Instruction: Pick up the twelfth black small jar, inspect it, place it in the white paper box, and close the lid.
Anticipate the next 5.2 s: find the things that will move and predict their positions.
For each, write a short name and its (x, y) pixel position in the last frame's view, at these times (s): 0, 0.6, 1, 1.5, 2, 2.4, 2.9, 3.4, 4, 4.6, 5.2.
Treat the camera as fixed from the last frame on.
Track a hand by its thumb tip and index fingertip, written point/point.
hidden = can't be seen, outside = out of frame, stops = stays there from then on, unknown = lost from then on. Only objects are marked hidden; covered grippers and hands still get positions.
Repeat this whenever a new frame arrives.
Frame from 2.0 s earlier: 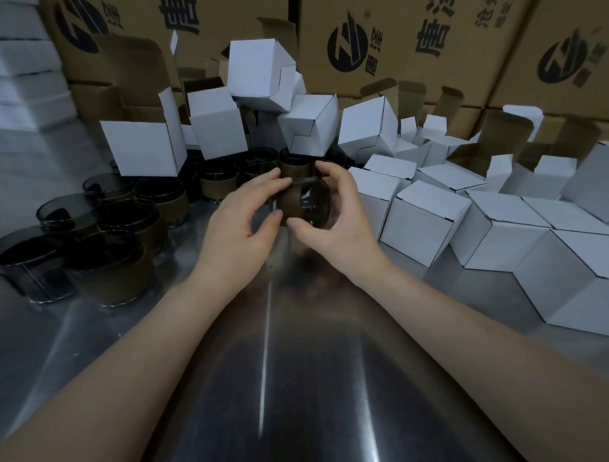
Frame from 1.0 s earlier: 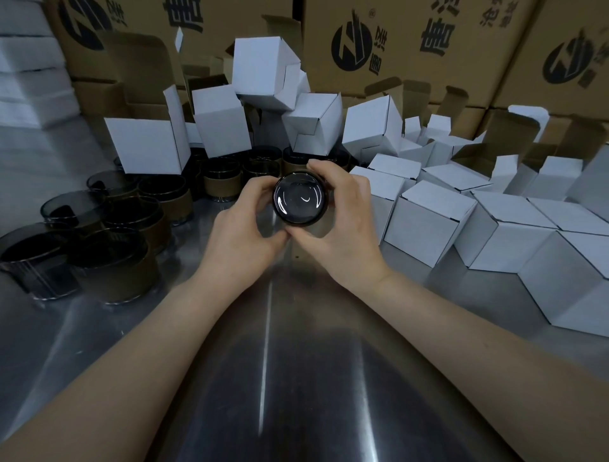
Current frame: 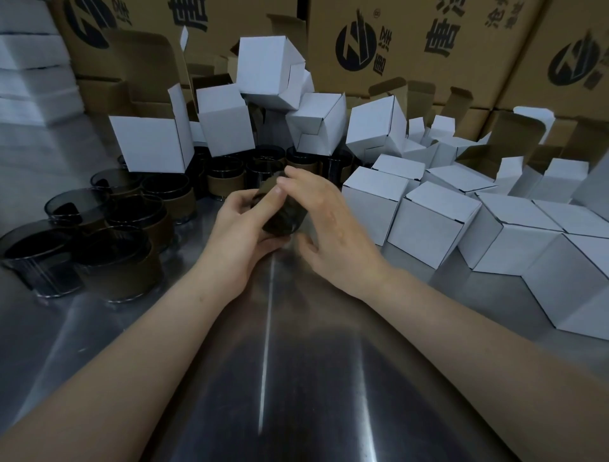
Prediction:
black glass jar with brown sleeve: (280, 206) (279, 201) (299, 199) (311, 193) (303, 203) (286, 192) (288, 196) (292, 201) (294, 201) (329, 161) (305, 163)
small white paper box: (152, 139) (152, 139) (152, 139) (152, 139) (152, 139) (152, 139) (152, 139) (154, 135) (167, 142) (255, 178) (296, 220)
left hand: (287, 189)/(276, 188) (260, 175)/(291, 190) (274, 167)/(312, 196) (301, 207)/(303, 195) (292, 191)/(299, 186) (255, 160)/(296, 180) (256, 168)/(304, 204) (197, 141)/(163, 99) (180, 141)/(145, 123) (279, 202)/(232, 135) (323, 233)/(276, 171)
right hand: (305, 227)/(279, 177) (293, 225)/(311, 158) (300, 209)/(300, 171) (323, 174)/(304, 183) (321, 173)/(290, 208) (318, 218)/(305, 181) (285, 222)/(299, 173) (293, 208)/(304, 190) (293, 205)/(306, 191) (339, 161)/(333, 163) (305, 172)/(324, 143)

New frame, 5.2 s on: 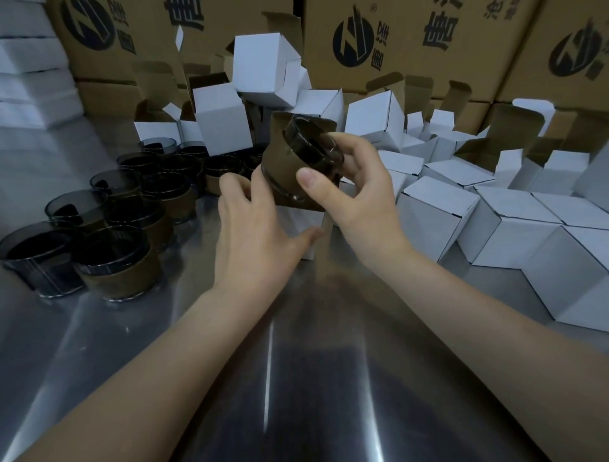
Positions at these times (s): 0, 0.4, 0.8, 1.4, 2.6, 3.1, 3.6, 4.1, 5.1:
black glass jar with brown sleeve: (301, 160) (312, 153) (315, 169) (309, 190) (319, 189) hidden hidden hidden hidden
small white paper box: (293, 217) (297, 221) (301, 220) (308, 222) (312, 223) (306, 224) stops
left hand: (320, 229)/(273, 168) (322, 232)/(275, 155) (311, 231)/(270, 164) (321, 235)/(268, 170) (322, 234)/(297, 161) (291, 192)/(298, 180) (286, 201)/(264, 146) (298, 203)/(301, 172) (293, 217)/(308, 190)
right hand: (301, 169)/(319, 139) (317, 158)/(328, 133) (306, 178)/(328, 129) (290, 206)/(316, 171) (302, 207)/(316, 172) (327, 178)/(327, 167) (337, 113)/(325, 144) (329, 191)/(322, 182) (322, 209)/(321, 199)

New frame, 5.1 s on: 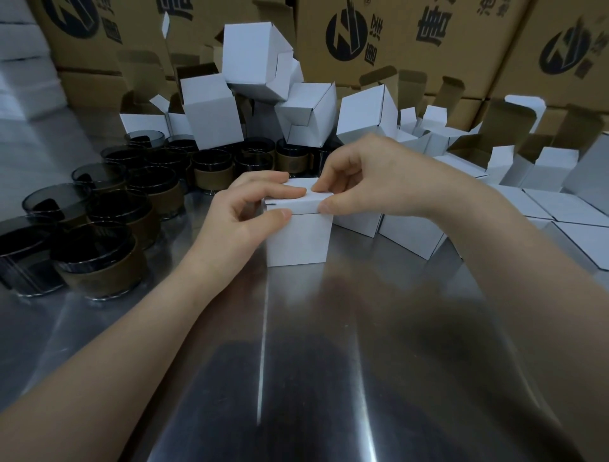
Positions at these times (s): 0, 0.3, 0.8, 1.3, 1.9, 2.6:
small white paper box: (299, 223) (298, 223) (297, 223) (296, 220) (294, 217) (355, 119)
left hand: (284, 212)/(300, 185) (304, 221)/(303, 198) (296, 223)/(301, 205) (297, 219)/(303, 202) (295, 223)/(266, 164) (288, 230)/(296, 214)
right hand: (314, 204)/(313, 194) (320, 211)/(310, 198) (323, 217)/(320, 204) (319, 207)/(342, 198) (299, 229)/(290, 174) (361, 104)/(378, 85)

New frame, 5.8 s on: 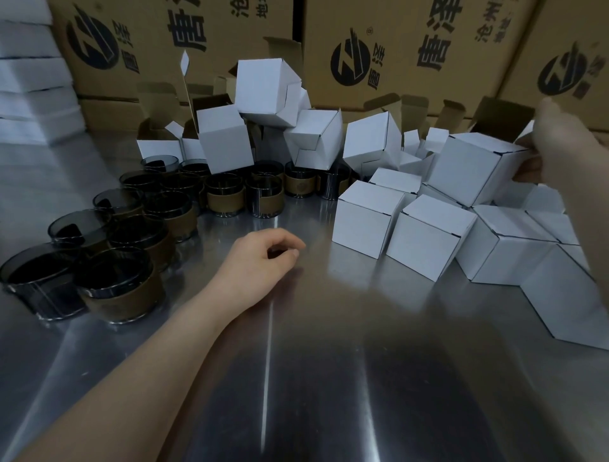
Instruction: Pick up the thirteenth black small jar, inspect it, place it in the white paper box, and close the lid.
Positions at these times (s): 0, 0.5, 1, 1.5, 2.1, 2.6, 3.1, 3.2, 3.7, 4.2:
small white paper box: hidden hidden (319, 134) (296, 207) (296, 215) (312, 194) stops
black glass jar with brown sleeve: (265, 196) (265, 196) (265, 196) (265, 196) (265, 196) (258, 196) (250, 206) (248, 214) (277, 215) (297, 221)
left hand: (294, 248)/(306, 246) (294, 248)/(307, 246) (275, 226)/(231, 168) (278, 224)/(270, 188) (288, 242)/(283, 204) (259, 247)/(246, 240) (251, 238)/(230, 217) (260, 237)/(230, 212) (314, 232)/(255, 175) (322, 247)/(288, 194)

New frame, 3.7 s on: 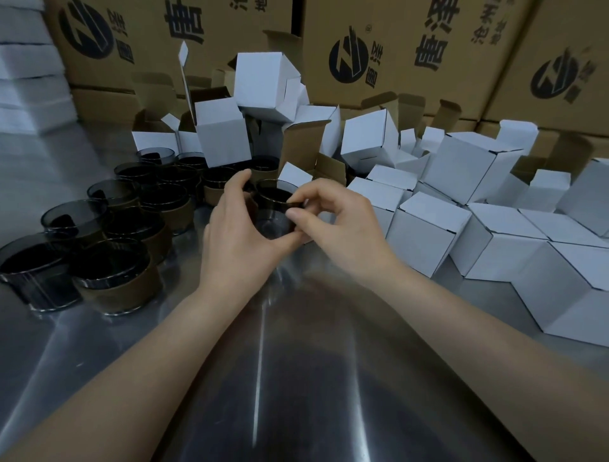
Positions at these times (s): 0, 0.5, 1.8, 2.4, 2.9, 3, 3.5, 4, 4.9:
black glass jar with brown sleeve: (276, 209) (295, 214) (309, 220) (311, 215) (314, 217) (317, 211) (313, 210) (322, 204) (307, 204)
left hand: (313, 226)/(253, 168) (320, 241)/(287, 188) (312, 256)/(300, 203) (327, 244)/(301, 197) (304, 250)/(299, 187) (310, 246)/(296, 186) (328, 247)/(293, 179) (323, 237)/(298, 177) (316, 233)/(296, 188)
right hand: (289, 211)/(287, 205) (307, 227)/(330, 195) (303, 253)/(321, 200) (309, 232)/(311, 200) (302, 249)/(324, 198) (301, 244)/(329, 195) (331, 202)/(303, 202) (340, 193)/(293, 222) (332, 198)/(307, 203)

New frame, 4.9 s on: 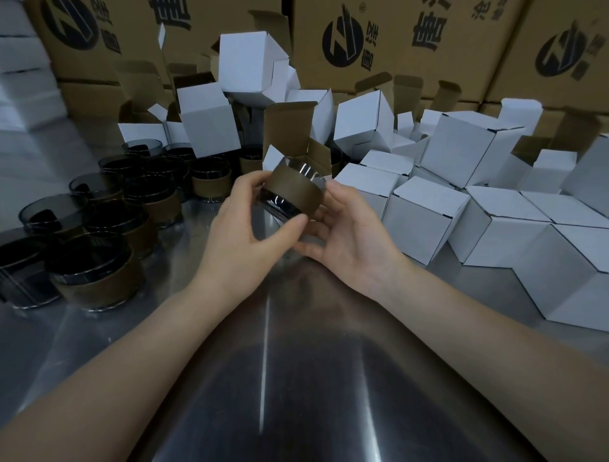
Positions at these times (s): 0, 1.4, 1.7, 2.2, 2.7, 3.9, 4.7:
small white paper box: (297, 157) (297, 157) (297, 157) (297, 157) (281, 186) (304, 205) (316, 205)
black glass jar with brown sleeve: (293, 191) (283, 195) (290, 205) (300, 221) (298, 232) (312, 165) (327, 187)
left hand: (303, 221)/(281, 174) (260, 185)/(314, 217) (273, 195)/(315, 238) (249, 214)/(256, 191) (299, 238)/(260, 144) (315, 245)/(279, 166) (321, 241)/(305, 175)
right hand: (320, 184)/(296, 190) (308, 218)/(293, 169) (308, 219)/(287, 177) (285, 229)/(292, 192) (283, 245)/(284, 204) (300, 175)/(319, 128) (316, 210)/(337, 197)

